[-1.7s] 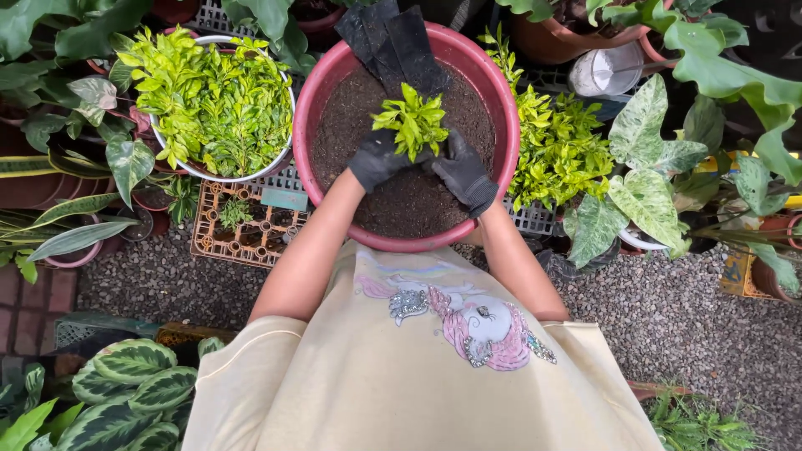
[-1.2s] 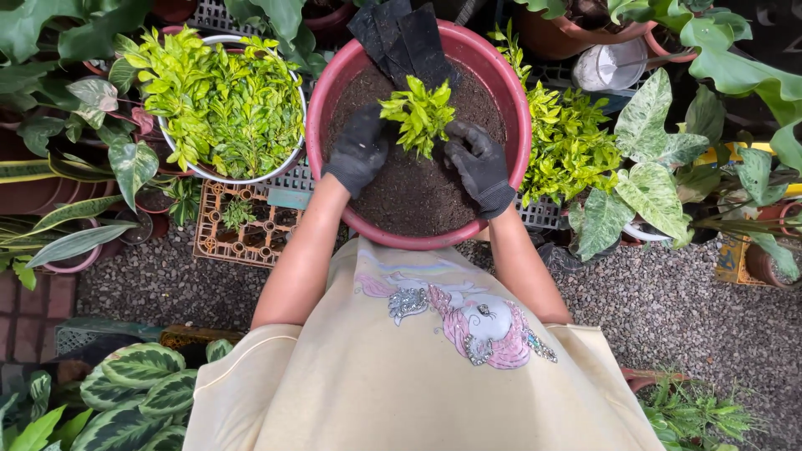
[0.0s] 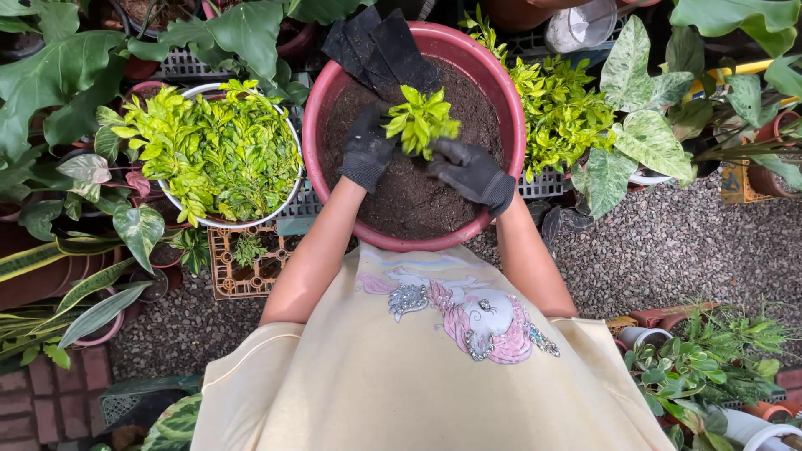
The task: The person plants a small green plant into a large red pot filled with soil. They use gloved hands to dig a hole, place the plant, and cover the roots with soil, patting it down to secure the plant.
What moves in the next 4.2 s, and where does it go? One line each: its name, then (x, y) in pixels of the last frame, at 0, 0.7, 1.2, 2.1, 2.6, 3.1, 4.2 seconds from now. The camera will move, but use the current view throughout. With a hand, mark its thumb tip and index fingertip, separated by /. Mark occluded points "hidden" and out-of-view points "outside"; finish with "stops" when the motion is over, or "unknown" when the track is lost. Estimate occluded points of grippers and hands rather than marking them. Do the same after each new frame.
small green plant in black nursery bag: (420, 128) (425, 114) (420, 125) (426, 123) (437, 122) (421, 119) (411, 115)
left hand: (400, 126)/(395, 111) (420, 150)/(415, 133) (414, 152)/(415, 131) (407, 142)/(402, 130) (445, 122)/(435, 68) (447, 121)/(451, 108) (427, 121)/(429, 106)
right hand: (439, 172)/(428, 147) (441, 154)/(430, 129) (437, 155)/(430, 148) (437, 155)/(440, 149) (458, 149)/(458, 133) (480, 136)/(467, 123) (432, 142)/(438, 135)

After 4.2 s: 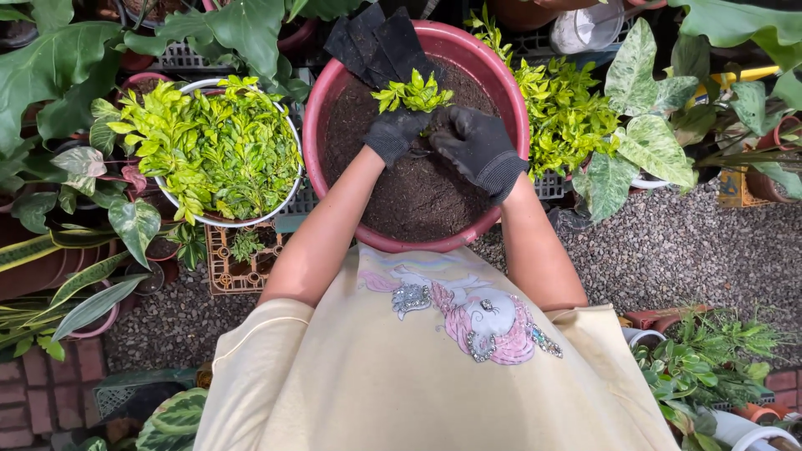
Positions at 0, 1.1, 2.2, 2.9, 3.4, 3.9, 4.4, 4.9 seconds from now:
small green plant in black nursery bag: (415, 110) (416, 103) (417, 106) (417, 103) (421, 126) (424, 123) stops
left hand: (431, 116)/(433, 101) (442, 113)/(438, 92) (428, 111)/(433, 95) (432, 107)/(430, 95) (439, 134)/(440, 101) (418, 131)/(405, 109) (420, 134)/(411, 124) (398, 128)/(396, 115)
right hand: (436, 139)/(442, 132) (445, 149)/(447, 130) (430, 155)/(434, 138) (436, 154)/(437, 142) (442, 147)/(442, 129) (445, 139)/(445, 130) (441, 139)/(458, 111) (444, 162)/(450, 117)

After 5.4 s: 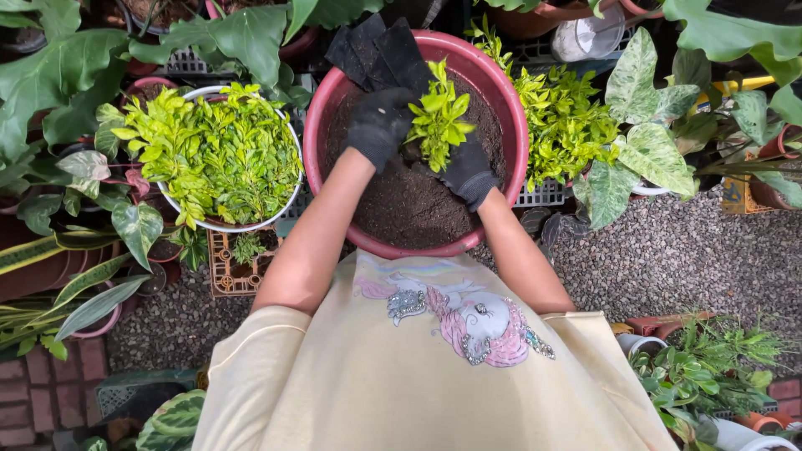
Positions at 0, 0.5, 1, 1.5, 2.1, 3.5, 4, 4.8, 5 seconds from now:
small green plant in black nursery bag: (434, 128) (427, 117) (405, 110) (404, 107) (401, 107) (406, 107) (403, 105) (408, 111) (409, 111)
left hand: (411, 112)/(417, 101) (449, 147)/(400, 82) (419, 115)/(409, 101) (420, 113)/(411, 99) (410, 115)/(404, 102) (416, 115)/(409, 101) (413, 118)/(406, 102) (417, 125)/(410, 107) (417, 126)/(409, 106)
right hand: (416, 168)/(437, 118) (411, 165)/(437, 122) (428, 183)/(445, 145) (446, 152)/(444, 128) (449, 121)/(447, 98) (444, 166)/(443, 148) (437, 135)/(443, 121) (441, 145)/(441, 119) (442, 134)/(439, 126)

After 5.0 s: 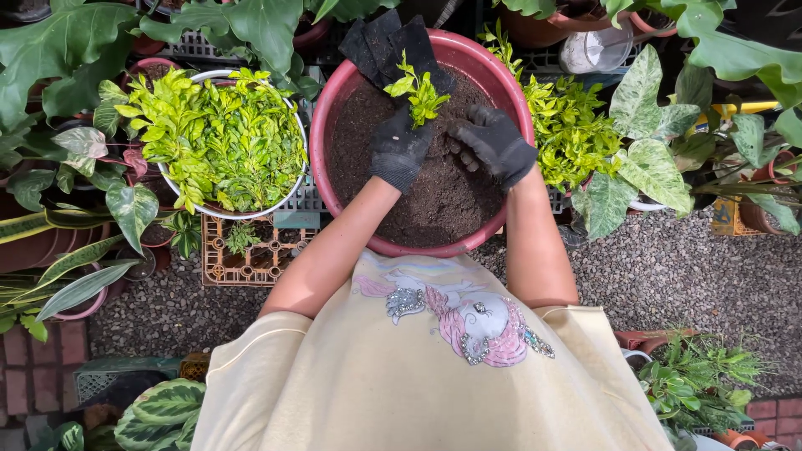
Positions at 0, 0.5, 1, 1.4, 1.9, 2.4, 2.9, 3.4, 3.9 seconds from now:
small green plant in black nursery bag: (421, 106) (420, 107) (423, 106) (423, 120) (433, 127) (431, 125) (445, 112) (445, 109) (449, 117)
left hand: (428, 122)/(422, 102) (427, 121)/(420, 100) (434, 124)/(425, 99) (389, 109)/(398, 102) (402, 144)/(403, 119) (433, 158)/(428, 120) (379, 97)/(403, 90) (391, 112)/(428, 116) (417, 104)/(443, 99)
right hand: (454, 132)/(450, 123) (443, 138)/(441, 113) (439, 163)/(454, 106) (428, 160)/(455, 104) (440, 159)/(456, 110) (434, 160)/(440, 123) (431, 154)/(441, 102) (428, 163)/(455, 107) (423, 167)/(447, 115)

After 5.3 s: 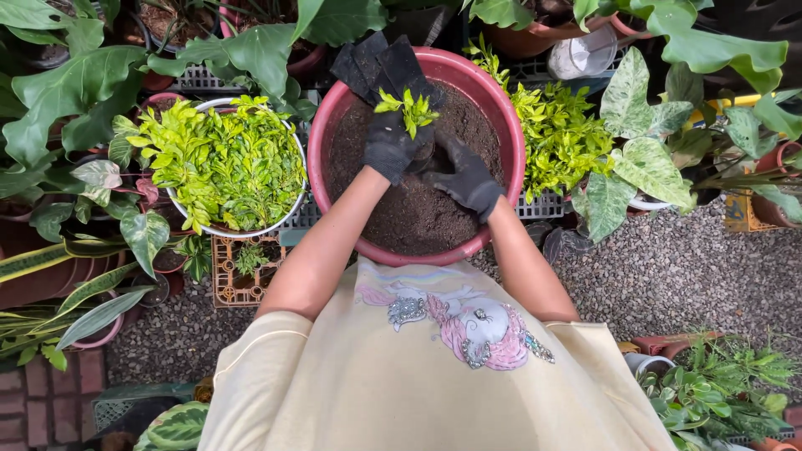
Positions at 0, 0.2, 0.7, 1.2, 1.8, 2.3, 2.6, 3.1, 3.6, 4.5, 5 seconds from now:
small green plant in black nursery bag: (411, 129) (413, 128) (411, 132) (412, 134) (422, 139) (430, 141) stops
left hand: (430, 127)/(422, 112) (431, 126)/(422, 111) (429, 130)/(418, 117) (433, 132)/(421, 124) (420, 120)/(413, 115) (415, 119)/(402, 75) (396, 148)/(398, 134) (416, 156)/(407, 132) (417, 155)/(396, 130) (402, 145)/(400, 127) (410, 146)/(409, 137)
right hand: (426, 181)/(436, 131) (435, 208)/(432, 183) (445, 141)/(443, 130) (435, 143)/(437, 141) (426, 174)/(430, 127) (417, 139)/(420, 118) (425, 133)/(418, 123) (425, 132)/(414, 126) (421, 132)/(412, 122) (415, 138)/(407, 128) (418, 137)/(413, 123)

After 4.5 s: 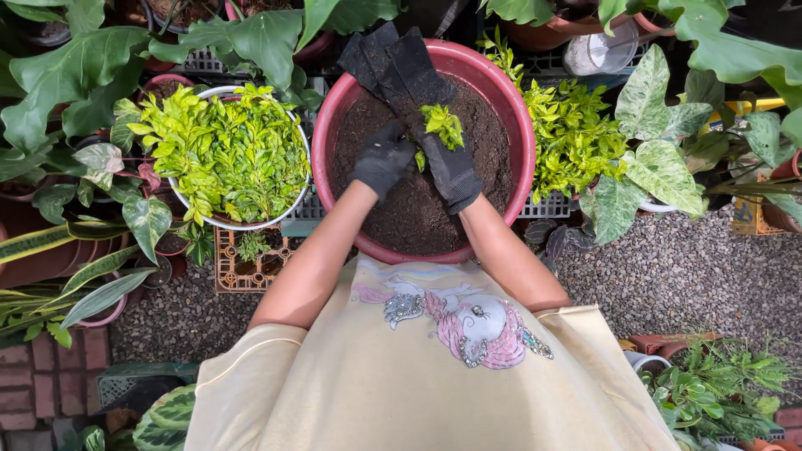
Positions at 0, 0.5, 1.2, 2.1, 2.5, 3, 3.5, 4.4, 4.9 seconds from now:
small green plant in black nursery bag: (432, 138) (434, 136) (413, 124) (418, 125) (425, 132) (427, 128) (462, 112) (448, 134) (472, 113)
left hand: (407, 137)/(405, 118) (415, 139)/(414, 129) (424, 133)/(425, 116) (422, 129)/(418, 115) (434, 155)/(436, 124) (426, 153)/(425, 124) (393, 111)/(429, 120) (413, 112)/(440, 113) (394, 119)/(420, 123)
right hand: (419, 131)/(412, 120) (423, 131)/(418, 115) (455, 148)/(449, 108) (439, 141)/(433, 122) (450, 147)/(445, 114) (410, 159)/(437, 119) (431, 150)/(476, 95) (432, 177)/(426, 153) (424, 165)/(441, 121)

